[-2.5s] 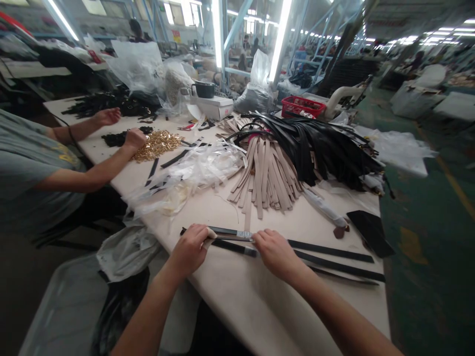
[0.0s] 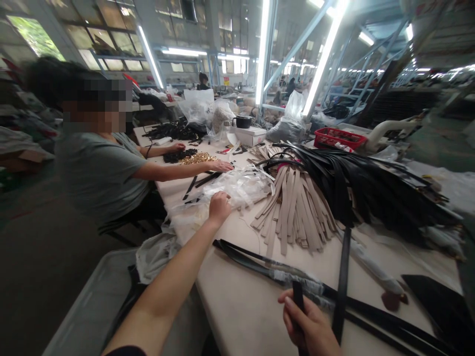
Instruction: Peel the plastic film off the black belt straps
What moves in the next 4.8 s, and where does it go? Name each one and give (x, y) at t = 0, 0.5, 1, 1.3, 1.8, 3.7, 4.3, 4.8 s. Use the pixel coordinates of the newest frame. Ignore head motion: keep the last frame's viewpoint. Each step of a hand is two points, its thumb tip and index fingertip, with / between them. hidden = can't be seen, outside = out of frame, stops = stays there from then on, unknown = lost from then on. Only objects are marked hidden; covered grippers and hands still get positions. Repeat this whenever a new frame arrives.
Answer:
black belt strap: (336, 336) (318, 355) (317, 338) (325, 325) (303, 267) (322, 346) outside outside
clear plastic sleeve: (226, 199) (268, 263) (243, 292) (219, 295) (241, 260) (259, 266) (262, 270) (266, 270)
clear plastic film strip: hidden (275, 252) (289, 267) (282, 252) (258, 177) hidden hidden hidden
left hand: (228, 204)/(232, 200) (268, 270)/(272, 270) (238, 298)/(239, 288) (216, 302)/(213, 302) (242, 264)/(244, 267) (269, 284)/(269, 286) (269, 278)/(270, 290) (272, 281)/(271, 297)
right hand: (286, 295)/(279, 299) (289, 263)/(276, 263) (301, 247)/(293, 250) (301, 225)/(297, 234) (264, 196)/(267, 202) (279, 300)/(274, 297) (271, 299)/(260, 310) (268, 299)/(260, 313)

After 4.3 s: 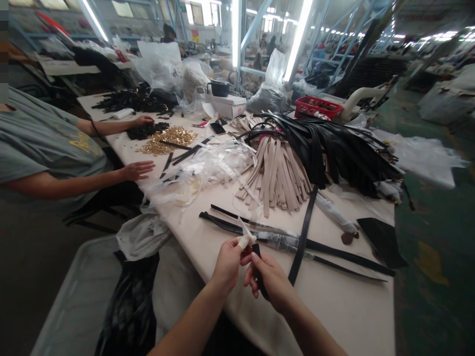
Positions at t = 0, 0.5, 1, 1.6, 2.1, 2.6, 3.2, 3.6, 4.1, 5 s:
black belt strap: (290, 285) (291, 287) (295, 284) (277, 304) (286, 316) (278, 311) (275, 313) (269, 306) (263, 305) (259, 296)
clear plastic sleeve: (245, 231) (248, 231) (254, 229) (234, 218) (237, 216) (237, 209) (239, 209) (236, 218) (235, 224) (235, 224)
left hand: (251, 237)/(253, 246) (254, 238)/(254, 251) (257, 247)/(255, 259) (248, 242)/(249, 248) (257, 258)/(257, 270) (271, 273)/(267, 279) (267, 267)/(274, 278) (258, 255)/(263, 260) (253, 249)/(257, 255) (245, 237)/(254, 243)
right hand: (253, 252)/(244, 263) (250, 253)/(244, 265) (250, 254)/(245, 267) (258, 280)/(254, 296) (268, 291)/(263, 311) (272, 292)/(265, 309) (272, 301)/(264, 319) (265, 291)/(258, 309) (262, 292)/(254, 314) (258, 295)/(252, 311)

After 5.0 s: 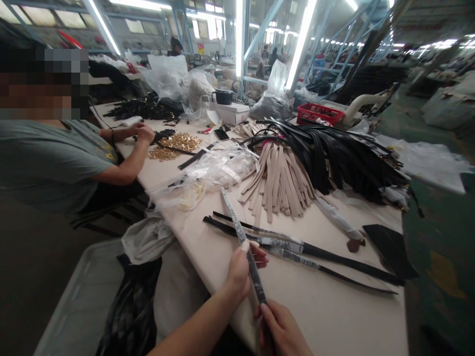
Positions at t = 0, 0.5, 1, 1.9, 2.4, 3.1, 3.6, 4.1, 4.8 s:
black belt strap: (263, 304) (261, 309) (274, 310) (270, 328) (268, 325) (266, 323) (267, 320) (263, 311) (260, 327)
clear plastic sleeve: (239, 229) (240, 240) (237, 238) (244, 257) (246, 263) (244, 261) (246, 261) (257, 286) (268, 321)
left hand: (248, 243)/(258, 249) (253, 261)/(261, 275) (226, 231)/(239, 232) (237, 237)/(243, 235) (240, 244)/(248, 243) (235, 238)/(240, 238) (236, 236)/(241, 234) (240, 242)/(243, 235) (250, 252)/(252, 247)
right hand: (262, 303)/(256, 320) (279, 270)/(271, 279) (241, 246)/(238, 255) (241, 255)/(240, 270) (241, 251)/(237, 263) (238, 256)/(237, 270) (241, 253)/(240, 267) (244, 244)/(243, 251) (244, 186)/(245, 188)

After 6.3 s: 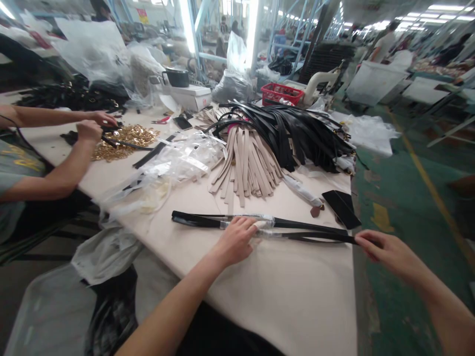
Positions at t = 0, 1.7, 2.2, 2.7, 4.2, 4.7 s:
black belt strap: hidden hidden (261, 292) (249, 311) (255, 320) (270, 307)
clear plastic sleeve: hidden (193, 178) (202, 194) (216, 213) (218, 211) (218, 206)
left hand: (253, 239)/(260, 226) (196, 187)/(196, 183) (207, 205)/(209, 208) (224, 234)/(228, 229) (229, 228)/(233, 233) (230, 234)/(235, 237)

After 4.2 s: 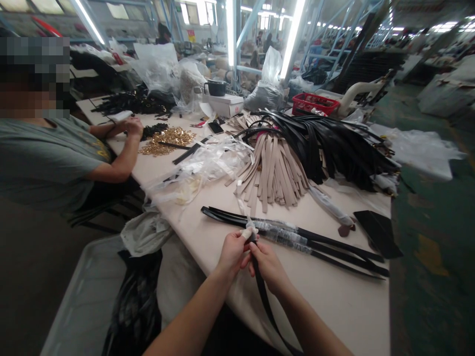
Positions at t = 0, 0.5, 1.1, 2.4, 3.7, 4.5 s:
black belt strap: (273, 321) (290, 313) (295, 312) (273, 298) (278, 305) (282, 300)
clear plastic sleeve: (244, 211) (245, 206) (234, 211) (246, 223) (242, 230) (251, 235)
left hand: (253, 228)/(256, 234) (254, 233)/(258, 238) (257, 244)/(260, 248) (266, 264)/(276, 271) (272, 277)/(284, 289) (266, 253)/(277, 257)
right hand: (249, 241)/(243, 253) (253, 251)/(250, 262) (266, 267)/(260, 281) (267, 282)/(263, 301) (278, 302)/(270, 323) (282, 302)/(275, 318)

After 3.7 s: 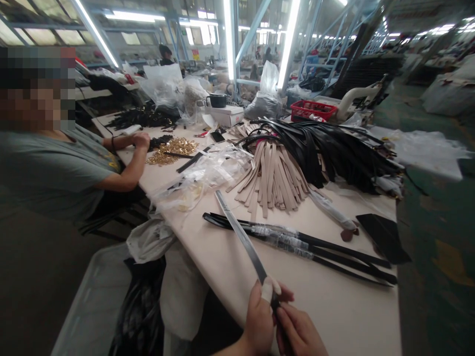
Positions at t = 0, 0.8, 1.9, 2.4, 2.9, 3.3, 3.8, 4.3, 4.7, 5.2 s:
black belt strap: (278, 311) (282, 306) (271, 290) (278, 307) (280, 306) (277, 304) (266, 296) (263, 291) (261, 270) (266, 249)
clear plastic sleeve: (241, 235) (250, 241) (257, 264) (263, 270) (264, 271) (269, 289) (266, 296) (263, 292) (259, 267) (252, 242)
left hand: (270, 282)/(283, 295) (264, 257)/(276, 262) (242, 212)/(248, 216) (250, 227)/(257, 230) (247, 223)/(255, 224) (252, 231)/(256, 237) (251, 234)/(253, 231) (251, 233)/(254, 233) (254, 252)/(249, 234) (270, 259)/(274, 261)
right hand: (277, 308)/(271, 331) (282, 308)/(276, 326) (260, 272)/(257, 279) (257, 254)/(253, 265) (257, 253)/(254, 264) (255, 254)/(256, 270) (233, 208)/(232, 213) (254, 204)/(252, 202) (299, 317)/(297, 318) (344, 306)/(331, 293)

